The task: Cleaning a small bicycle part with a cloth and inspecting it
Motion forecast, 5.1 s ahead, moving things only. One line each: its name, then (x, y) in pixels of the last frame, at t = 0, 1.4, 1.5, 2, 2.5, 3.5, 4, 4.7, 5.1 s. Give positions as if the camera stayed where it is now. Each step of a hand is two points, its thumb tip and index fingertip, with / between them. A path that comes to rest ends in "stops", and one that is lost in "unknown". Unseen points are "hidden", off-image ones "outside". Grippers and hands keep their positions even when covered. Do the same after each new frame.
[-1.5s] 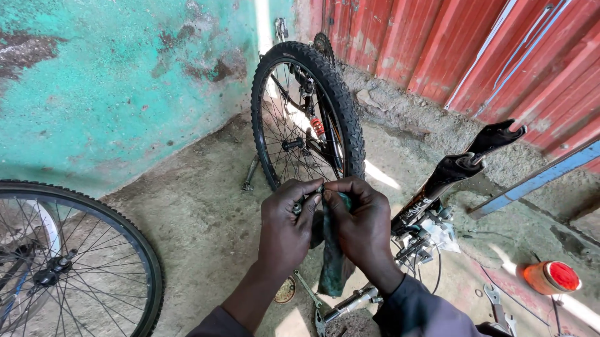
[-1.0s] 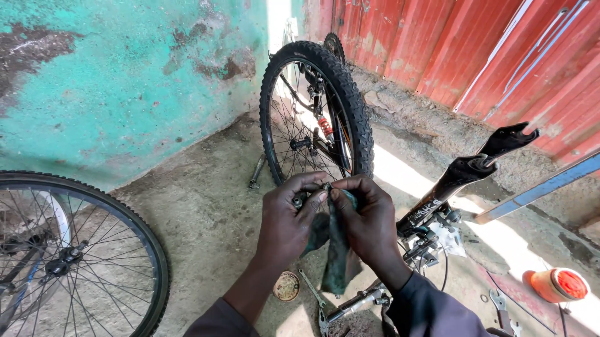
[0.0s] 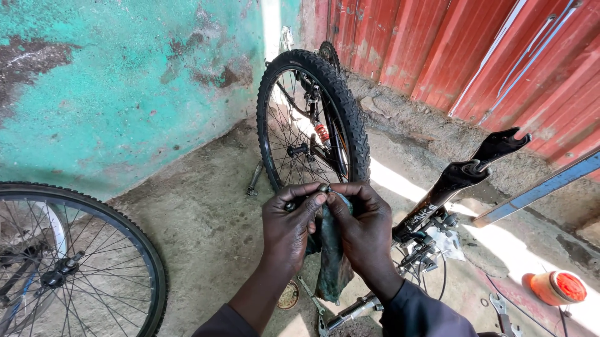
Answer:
dirty green cloth: (332, 247) (331, 250) (333, 247) (333, 249) (339, 241) (330, 244) (343, 233) (337, 237) (337, 240)
small metal cone nut: (324, 189) (324, 191) (326, 189) (323, 193) (322, 203) (317, 198) (309, 191) (320, 197) (319, 193)
metal axle with nut: (291, 206) (292, 206) (293, 206) (301, 214) (307, 222) (291, 212) (283, 207) stops
left hand: (322, 193)/(317, 183) (319, 195)/(323, 183) (319, 193)/(323, 178) (321, 195)/(319, 191) (321, 209)/(321, 207) (318, 199)/(321, 192) (306, 197)/(315, 185) (318, 201)/(322, 191) (310, 194)/(321, 188)
right hand: (326, 197)/(330, 188) (328, 198)/(331, 192) (329, 194)/(333, 188) (329, 195)/(329, 192) (331, 204)/(326, 205) (325, 203)/(324, 202) (348, 187)/(350, 182) (335, 197)/(339, 190) (327, 195)/(331, 190)

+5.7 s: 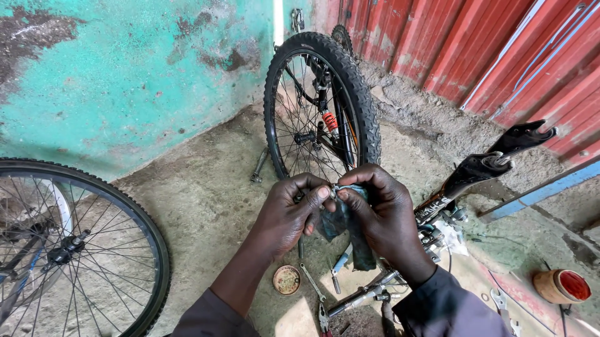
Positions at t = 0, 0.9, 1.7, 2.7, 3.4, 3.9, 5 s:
dirty green cloth: (351, 225) (350, 238) (353, 234) (341, 236) (351, 236) (322, 251) (336, 239)
left hand: (327, 189)/(335, 190) (331, 187)/(329, 173) (333, 194)/(332, 181) (332, 194)/(331, 184) (337, 197)/(334, 188) (333, 194)/(331, 185) (337, 195)/(334, 181)
right hand: (341, 193)/(343, 182) (348, 189)/(353, 184) (347, 191)/(344, 184) (344, 194)/(340, 190) (348, 190)/(350, 183) (337, 201)/(336, 192) (346, 193)/(347, 182)

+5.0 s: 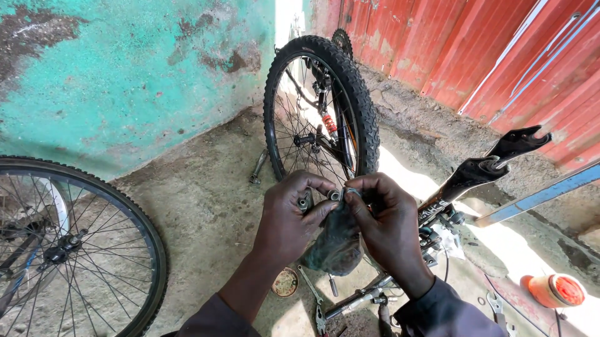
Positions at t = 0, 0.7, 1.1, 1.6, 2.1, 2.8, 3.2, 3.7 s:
dirty green cloth: (336, 240) (328, 249) (339, 240) (330, 247) (336, 242) (332, 238) (337, 240) (337, 273)
small metal cone nut: (335, 196) (340, 192) (339, 199) (347, 188) (342, 193) (341, 188) (343, 192) (311, 177)
metal axle with nut: (304, 202) (303, 205) (312, 210) (308, 206) (316, 210) (302, 198) (319, 209) (288, 205)
left hand: (337, 196)/(335, 183) (340, 193)/(340, 178) (336, 206)/(341, 198) (343, 198)/(342, 181) (337, 196)/(343, 185) (337, 190)/(337, 177) (338, 191)/(343, 181) (311, 179)/(313, 167)
right hand: (346, 194)/(347, 183) (343, 197)/(341, 191) (346, 202)/(339, 197) (347, 194)/(348, 185) (347, 199)/(343, 195) (343, 190)/(344, 185) (346, 196)/(346, 190) (343, 234)/(327, 241)

